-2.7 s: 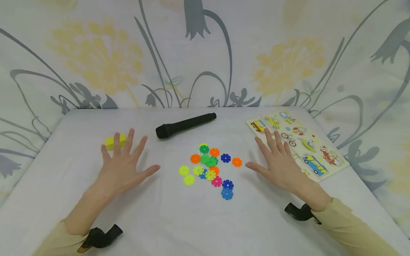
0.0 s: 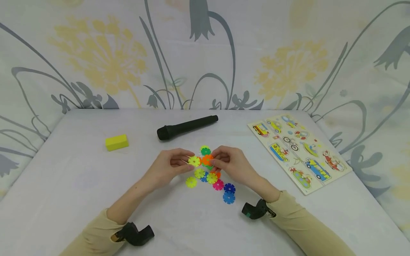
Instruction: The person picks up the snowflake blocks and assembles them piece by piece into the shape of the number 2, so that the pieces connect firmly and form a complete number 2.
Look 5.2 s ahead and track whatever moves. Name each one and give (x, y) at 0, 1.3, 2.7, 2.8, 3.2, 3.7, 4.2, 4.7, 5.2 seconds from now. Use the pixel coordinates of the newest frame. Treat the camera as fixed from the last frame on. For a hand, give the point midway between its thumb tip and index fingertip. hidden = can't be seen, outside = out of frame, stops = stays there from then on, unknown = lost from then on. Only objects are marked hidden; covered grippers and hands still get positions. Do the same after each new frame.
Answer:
yellow snowflake block: (194, 161) (193, 163) (194, 167) (194, 167) (190, 161) (186, 156) stops
orange snowflake block: (208, 160) (203, 162) (201, 164) (201, 164) (199, 160) (195, 155) stops
left hand: (196, 161) (196, 163) (198, 167) (197, 167) (194, 161) (190, 156) (188, 154) stops
right hand: (212, 160) (207, 165) (207, 169) (206, 169) (213, 158) (228, 149) (231, 156) (229, 159) (228, 160)

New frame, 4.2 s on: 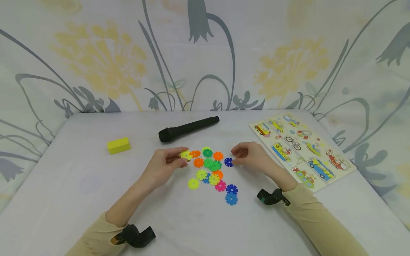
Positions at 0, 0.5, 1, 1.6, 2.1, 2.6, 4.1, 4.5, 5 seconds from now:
dark blue snowflake block: (229, 162) (229, 162) (229, 162) (229, 157) (212, 151) (208, 153) (205, 157) (206, 158) (206, 154)
right hand: (233, 157) (231, 160) (230, 161) (228, 157) (213, 150) (211, 152) (208, 155) (208, 156) (208, 152)

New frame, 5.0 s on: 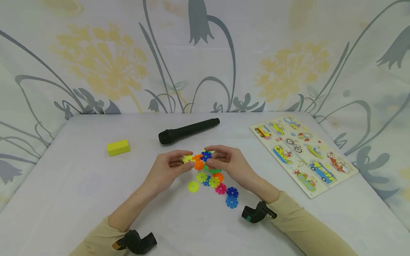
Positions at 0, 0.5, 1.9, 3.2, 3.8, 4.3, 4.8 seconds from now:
yellow snowflake block: (188, 160) (189, 166) (184, 169) (186, 172) (186, 172) (188, 174) (190, 176)
orange snowflake block: (197, 158) (198, 163) (189, 159) (190, 162) (190, 162) (192, 163) (194, 165)
dark blue snowflake block: (206, 156) (204, 159) (194, 154) (193, 155) (193, 156) stops
green snowflake block: (216, 168) (216, 168) (216, 168) (216, 166) (213, 157) (210, 158) (208, 160)
right hand: (208, 154) (208, 157) (221, 150) (220, 165) (215, 158) (210, 161) (209, 163)

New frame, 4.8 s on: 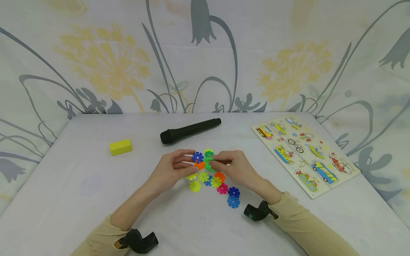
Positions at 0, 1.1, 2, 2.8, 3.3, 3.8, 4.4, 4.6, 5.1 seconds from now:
green snowflake block: (209, 159) (210, 159) (208, 161) (204, 158) (201, 155) stops
right hand: (210, 163) (212, 161) (210, 163) (214, 154) (225, 156) (222, 159) (225, 161) (225, 161) (220, 151)

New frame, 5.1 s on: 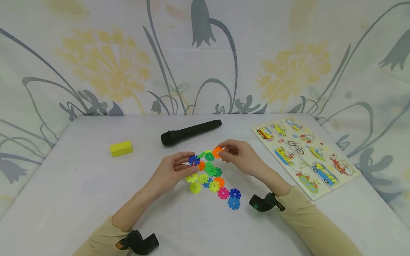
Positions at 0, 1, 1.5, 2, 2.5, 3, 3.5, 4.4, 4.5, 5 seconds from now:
yellow snowflake block: (192, 178) (190, 180) (190, 182) (190, 185) (191, 181) (195, 185) (192, 193) (187, 188) stops
orange snowflake block: (193, 168) (193, 169) (194, 171) (193, 174) (193, 171) (193, 177) (193, 184) (187, 179) stops
dark blue snowflake block: (194, 161) (196, 162) (197, 164) (197, 168) (196, 164) (197, 166) (196, 175) (190, 172) stops
green snowflake block: (202, 156) (205, 159) (205, 162) (205, 166) (204, 161) (205, 162) (201, 169) hidden hidden hidden
orange snowflake block: (218, 152) (215, 155) (214, 160) (213, 164) (211, 157) (211, 157) (206, 163) (200, 162) stops
light blue snowflake block: (234, 203) (234, 203) (234, 203) (234, 203) (234, 203) (234, 203) (234, 203) (229, 203) (223, 200) (210, 177)
right hand: (220, 153) (217, 152) (216, 156) (215, 160) (215, 155) (215, 156) (211, 160) (232, 202) (227, 199) (211, 177)

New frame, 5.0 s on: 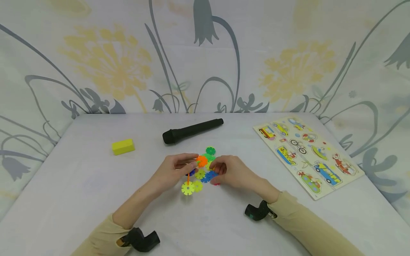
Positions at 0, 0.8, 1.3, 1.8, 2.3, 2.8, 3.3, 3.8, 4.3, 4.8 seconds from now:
yellow snowflake block: (188, 188) (191, 191) (196, 193) (196, 190) (193, 191) (187, 189) (190, 192) (183, 187) (181, 188) (184, 151)
orange snowflake block: (188, 178) (191, 182) (194, 184) (193, 182) (191, 182) (188, 180) (191, 183) (185, 179) (189, 163) (192, 149)
dark blue snowflake block: (192, 171) (191, 174) (192, 176) (192, 173) (191, 174) (191, 172) (193, 176) (189, 171) (189, 168) (200, 145)
orange snowflake block: (201, 161) (201, 161) (201, 160) (200, 158) (199, 160) (201, 160) (203, 162) (200, 160) (205, 166) (215, 153)
light blue snowflake block: (212, 176) (215, 163) (211, 164) (209, 163) (208, 164) (208, 165) (209, 168) (206, 168) (209, 165) (212, 162)
left hand: (200, 161) (200, 161) (200, 162) (200, 161) (200, 161) (199, 160) (202, 163) (199, 160) (203, 164) (183, 145)
right hand: (212, 176) (214, 167) (211, 169) (211, 170) (209, 171) (209, 171) (210, 171) (207, 169) (210, 168) (219, 155)

